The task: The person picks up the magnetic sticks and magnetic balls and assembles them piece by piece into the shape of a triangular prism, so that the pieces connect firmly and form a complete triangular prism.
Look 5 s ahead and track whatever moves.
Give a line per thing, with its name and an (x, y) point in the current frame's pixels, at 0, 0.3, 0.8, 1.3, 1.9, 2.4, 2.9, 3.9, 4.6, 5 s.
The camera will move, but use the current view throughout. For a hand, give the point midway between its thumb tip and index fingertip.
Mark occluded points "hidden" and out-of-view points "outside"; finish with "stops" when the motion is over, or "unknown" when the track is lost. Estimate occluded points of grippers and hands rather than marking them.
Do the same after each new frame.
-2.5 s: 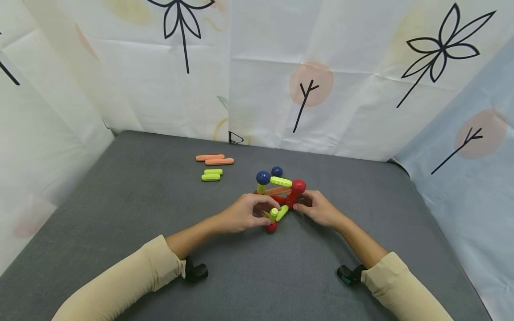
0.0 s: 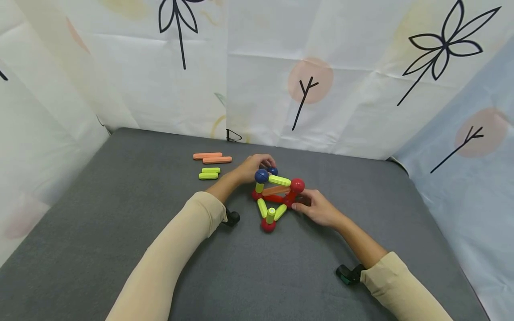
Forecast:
blue magnetic ball: (273, 171) (264, 161) (270, 173) (273, 207) (276, 210) stops
long orange magnetic stick: (217, 160) (217, 160) (217, 160) (217, 160) (217, 160) (217, 160) (221, 160) (254, 194) (263, 201) (265, 201)
left hand: (272, 172) (264, 156) (267, 168) (272, 203) (253, 177) (215, 158) (217, 157) (253, 195) (262, 202) (263, 202)

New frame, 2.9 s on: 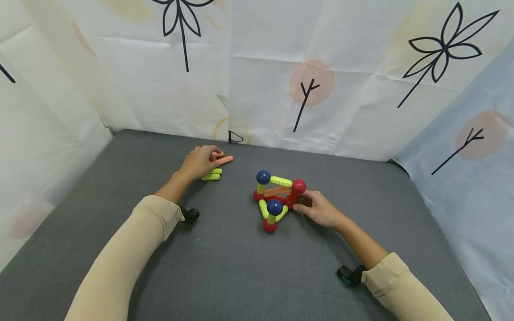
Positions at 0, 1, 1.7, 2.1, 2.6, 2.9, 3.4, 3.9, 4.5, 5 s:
long orange magnetic stick: (222, 160) (255, 194) (264, 201) stops
short yellow-green magnetic stick: (210, 177) (210, 177) (210, 177) (210, 177) (213, 177) (214, 177) (218, 187) (257, 193) (270, 195) (269, 192)
left hand: (219, 158) (254, 195) (263, 202) (264, 203) (222, 171) (211, 173) (219, 178) (251, 181) (263, 181) (256, 198)

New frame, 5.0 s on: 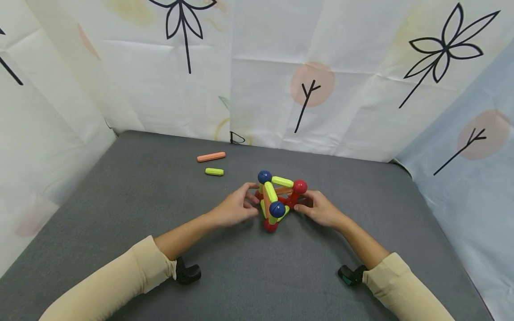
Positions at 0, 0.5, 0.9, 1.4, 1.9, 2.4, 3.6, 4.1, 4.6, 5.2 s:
short yellow-green magnetic stick: (273, 220) (263, 211) (261, 202) (261, 196) stops
blue magnetic ball: (277, 210) (265, 201) (263, 191) (264, 186) stops
long orange magnetic stick: (266, 202) (268, 200) (270, 198) (273, 189) stops
short yellow-green magnetic stick: (271, 193) (270, 185) (273, 179) (277, 176) stops
long orange magnetic stick: (211, 157) (211, 157) (211, 157) (211, 157) (211, 157) (211, 156) (263, 205) (276, 203) stops
left hand: (258, 199) (264, 205) (262, 198) (253, 190) (212, 153) (205, 153) (265, 209) (278, 208) (278, 208) (241, 192)
right hand: (291, 204) (292, 212) (293, 213) stops

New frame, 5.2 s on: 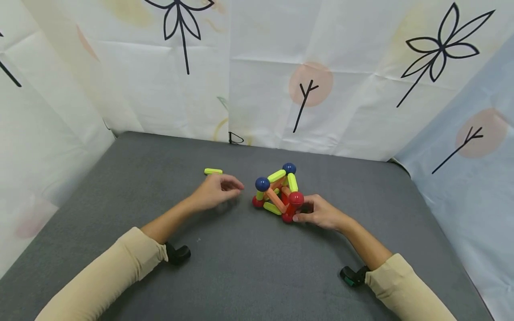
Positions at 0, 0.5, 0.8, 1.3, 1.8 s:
short yellow-green magnetic stick: (214, 171) (214, 172) (220, 170) (268, 182) (278, 192)
left hand: (240, 192) (210, 167) (216, 166) (263, 178) (277, 191)

